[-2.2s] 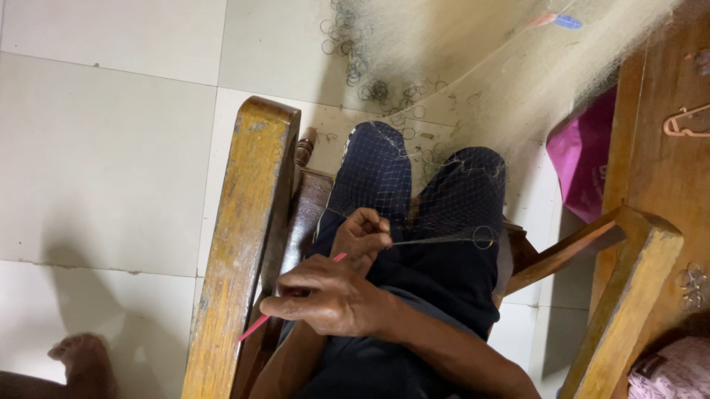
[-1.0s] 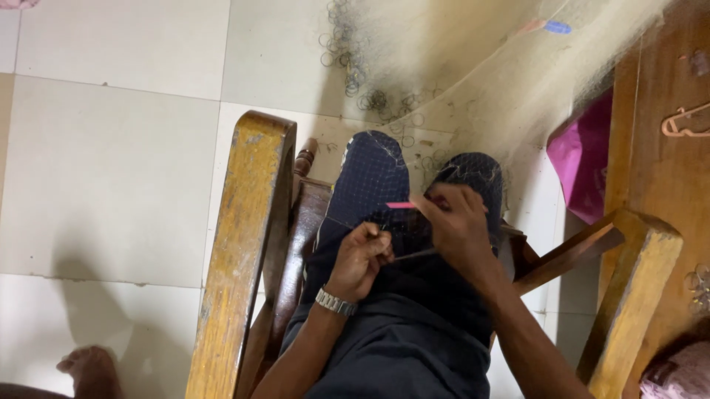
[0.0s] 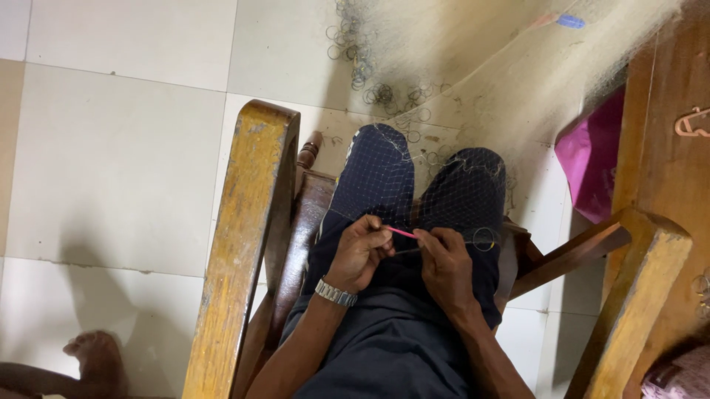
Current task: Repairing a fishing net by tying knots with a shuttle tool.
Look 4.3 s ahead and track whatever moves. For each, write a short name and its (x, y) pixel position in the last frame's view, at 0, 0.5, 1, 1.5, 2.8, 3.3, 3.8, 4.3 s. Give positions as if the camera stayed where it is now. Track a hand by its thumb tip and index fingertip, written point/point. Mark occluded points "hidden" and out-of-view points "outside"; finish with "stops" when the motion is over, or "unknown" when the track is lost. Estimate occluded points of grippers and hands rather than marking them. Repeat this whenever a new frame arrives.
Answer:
pink netting shuttle: (410, 235) (366, 216) (292, 291) (233, 270) (243, 270) (239, 265) (245, 268) (272, 285)
left hand: (391, 235)/(379, 228) (393, 235)/(381, 226) (385, 237)/(370, 232) (378, 240)/(366, 234) (381, 235)/(367, 229) (380, 241)/(367, 230) (379, 240)/(370, 226) (377, 216)/(385, 223)
right hand: (422, 241)/(415, 229) (377, 208)/(369, 209) (299, 283)/(297, 288) (262, 268)/(251, 267) (259, 267)/(251, 271) (254, 262)/(245, 262) (260, 263)/(242, 265) (288, 280)/(277, 280)

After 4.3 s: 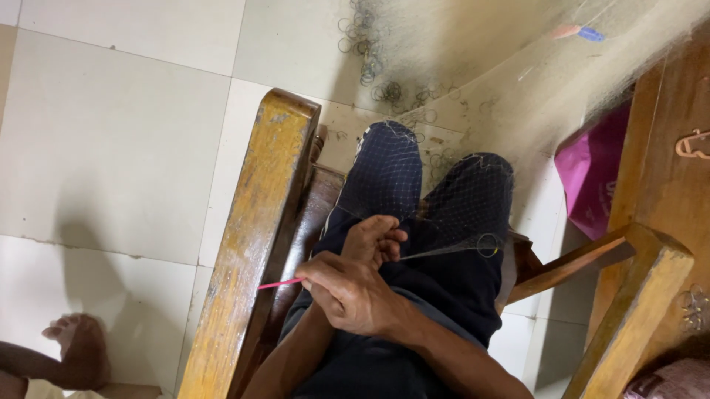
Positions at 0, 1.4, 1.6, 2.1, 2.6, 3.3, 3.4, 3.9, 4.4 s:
pink netting shuttle: (293, 282) (380, 101) (284, 174) (415, 186) (421, 228) (383, 212) (382, 211) (413, 176) (352, 375)
fine nylon fishing net: (395, 202) (382, 199) (400, 200) (397, 202) (402, 200) (403, 192) (401, 185) (392, 201) (406, 205)
left hand: (390, 215)/(397, 223) (390, 219)/(393, 226) (392, 222)/(394, 229) (391, 215)/(391, 229) (387, 210)/(391, 228) (379, 204)/(392, 224) (380, 208)/(390, 224) (385, 215)/(391, 224) (390, 223)/(392, 233)
right hand: (309, 278)/(298, 277) (380, 127)/(377, 120) (299, 184)/(293, 177) (425, 189)/(416, 183) (433, 231)/(426, 225) (387, 220)/(387, 214) (383, 214)/(385, 210) (409, 171)/(409, 165) (380, 365)/(361, 358)

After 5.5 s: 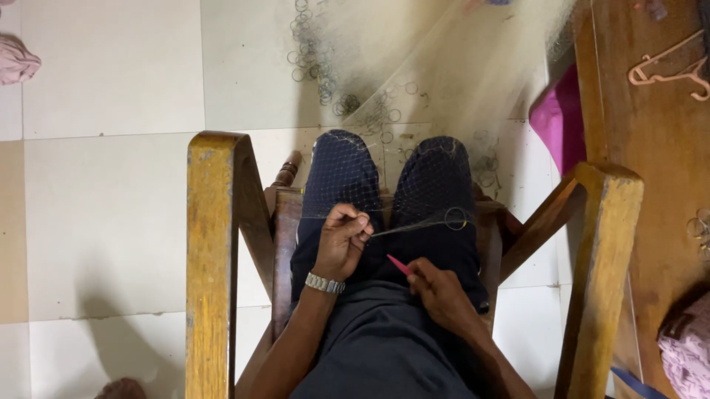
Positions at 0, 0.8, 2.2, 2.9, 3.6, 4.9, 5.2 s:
pink netting shuttle: (402, 266) (415, 256) (397, 385) outside (404, 206) (371, 296) (376, 326)
left hand: (365, 219)/(354, 216) (363, 217)/(352, 215) (373, 212)/(388, 219) (379, 215)/(381, 214) (382, 221)/(381, 219) (370, 221)/(370, 219) (374, 223)/(373, 226)
right hand: (411, 276)/(407, 276) (418, 262)/(424, 264) (395, 373)/(367, 357) outside/(216, 395) (417, 226)/(407, 205) (376, 275)/(367, 279) (388, 322)/(383, 319)

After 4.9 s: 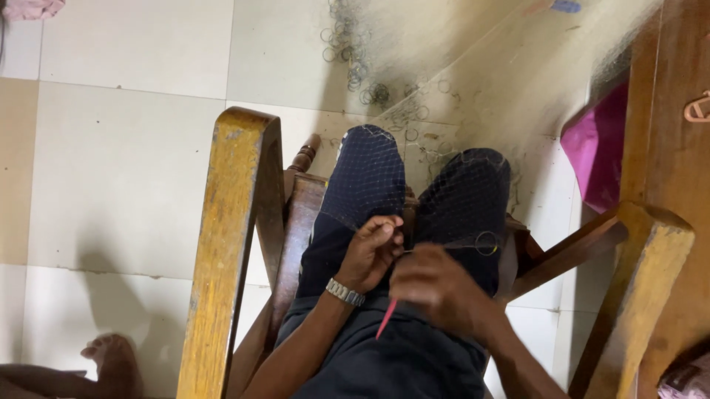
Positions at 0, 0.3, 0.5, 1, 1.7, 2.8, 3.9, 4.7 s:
pink netting shuttle: (388, 315) (386, 343) outside (429, 359) (442, 338) (398, 345) (392, 353) outside
left hand: (391, 228)/(391, 226) (395, 232)/(394, 234) (402, 231)/(402, 228) (391, 217)/(392, 216) (381, 222)/(379, 219) (384, 229)/(377, 224) (387, 235)/(382, 228) (386, 236)/(390, 236)
right hand: (397, 293)/(385, 294) (400, 341)/(395, 337) (419, 394)/(411, 382) (440, 367)/(434, 362) (455, 350)/(447, 339) (412, 358)/(404, 349) (407, 364)/(397, 355) outside/(373, 396)

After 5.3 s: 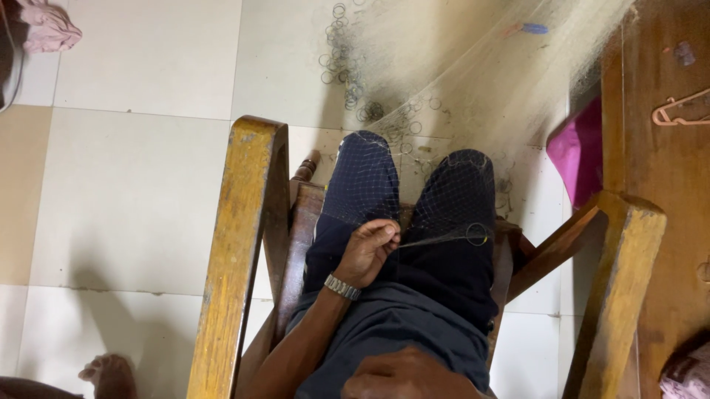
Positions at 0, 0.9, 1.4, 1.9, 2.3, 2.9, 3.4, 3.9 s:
pink netting shuttle: (323, 371) (229, 356) (211, 329) (202, 324) (293, 276) (417, 245) (405, 223) (380, 213)
left hand: (394, 231)/(397, 228) (399, 234)/(400, 233) (403, 242)/(399, 235) (404, 236)/(400, 237) (394, 235)/(391, 237) (395, 227)/(394, 230) stops
right hand: outside/(343, 398) (248, 354)/(243, 356) (243, 319)/(229, 320) (253, 316)/(225, 316) (333, 248)/(334, 245) (432, 254)/(424, 242) (420, 235)/(414, 220) (387, 214)/(389, 213)

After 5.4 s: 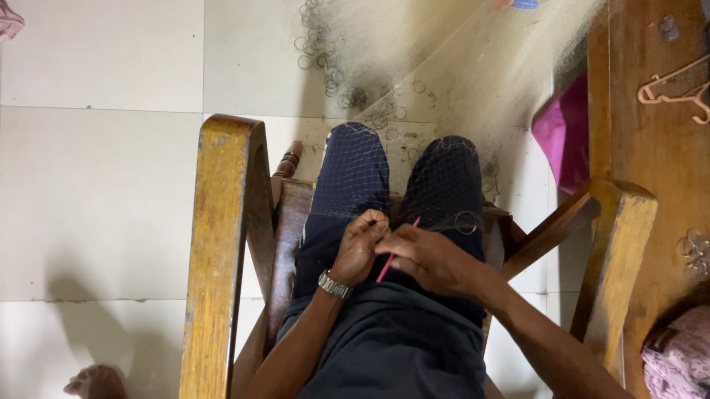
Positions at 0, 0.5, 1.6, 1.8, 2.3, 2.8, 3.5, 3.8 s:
pink netting shuttle: (396, 252) hidden (375, 184) (405, 218) (365, 219) (393, 235) (432, 258) (452, 213)
fine nylon fishing net: (369, 194) (371, 197) (368, 201) (366, 197) (368, 195) (373, 199) (381, 203) (382, 203)
left hand: (386, 222)/(384, 222) (383, 230)/(380, 232) (369, 218)/(375, 232) (367, 216)/(375, 232) (370, 220)/(374, 232) (367, 218)/(376, 231) (397, 235)/(388, 231) (399, 240)/(390, 233)
right hand: (392, 256)/(376, 247) outside (388, 192)/(380, 193) (421, 218)/(417, 219) (380, 224)/(374, 210) outside (441, 276)/(437, 269) (454, 216)/(442, 213)

